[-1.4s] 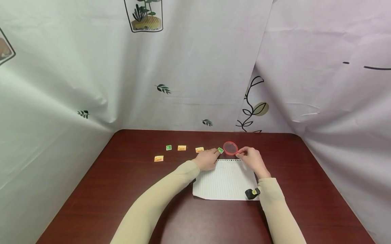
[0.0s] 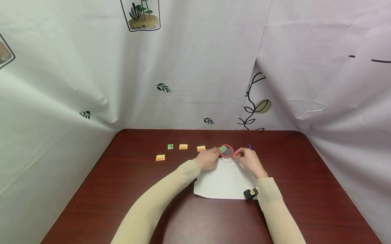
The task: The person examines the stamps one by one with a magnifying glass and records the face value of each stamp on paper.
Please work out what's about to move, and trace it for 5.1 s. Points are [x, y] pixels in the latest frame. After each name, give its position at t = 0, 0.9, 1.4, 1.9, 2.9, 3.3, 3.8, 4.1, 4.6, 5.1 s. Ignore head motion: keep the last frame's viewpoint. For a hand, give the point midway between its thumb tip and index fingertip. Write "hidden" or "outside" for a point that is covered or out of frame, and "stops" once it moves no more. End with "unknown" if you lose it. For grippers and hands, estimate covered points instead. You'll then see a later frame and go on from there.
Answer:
red magnifying glass: [229, 152] [229, 152] [230, 151] [240, 151] [275, 156] [282, 163] [280, 166] stops
left hand: [218, 156] [217, 157] [218, 157] [217, 157] [208, 156] unknown
right hand: [234, 158] [233, 157] [236, 156] [245, 156] [280, 163] [288, 170] stops

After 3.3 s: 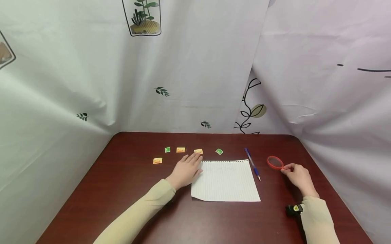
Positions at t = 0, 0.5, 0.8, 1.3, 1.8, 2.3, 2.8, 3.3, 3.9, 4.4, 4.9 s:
blue ballpoint pen: [252, 163] [252, 163] [252, 163] [252, 163] [252, 163] [252, 163] [252, 163] [252, 163] [251, 163] [251, 163] [253, 154]
right hand: [283, 172] [282, 175] [282, 175] [282, 175] [282, 174] [277, 165] [263, 170] [255, 173] [254, 174] [254, 172] [255, 163]

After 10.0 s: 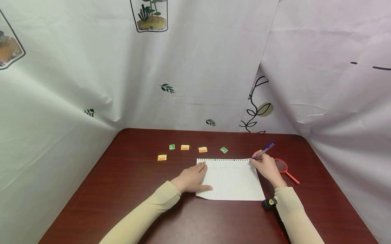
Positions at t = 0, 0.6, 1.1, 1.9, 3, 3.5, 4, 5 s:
blue ballpoint pen: [262, 152] [263, 153] [262, 153] [262, 152] [260, 154] [259, 152] [262, 143] [262, 153]
right hand: [252, 161] [252, 161] [252, 162] [252, 162] [251, 163] [251, 162] [255, 152] [261, 162]

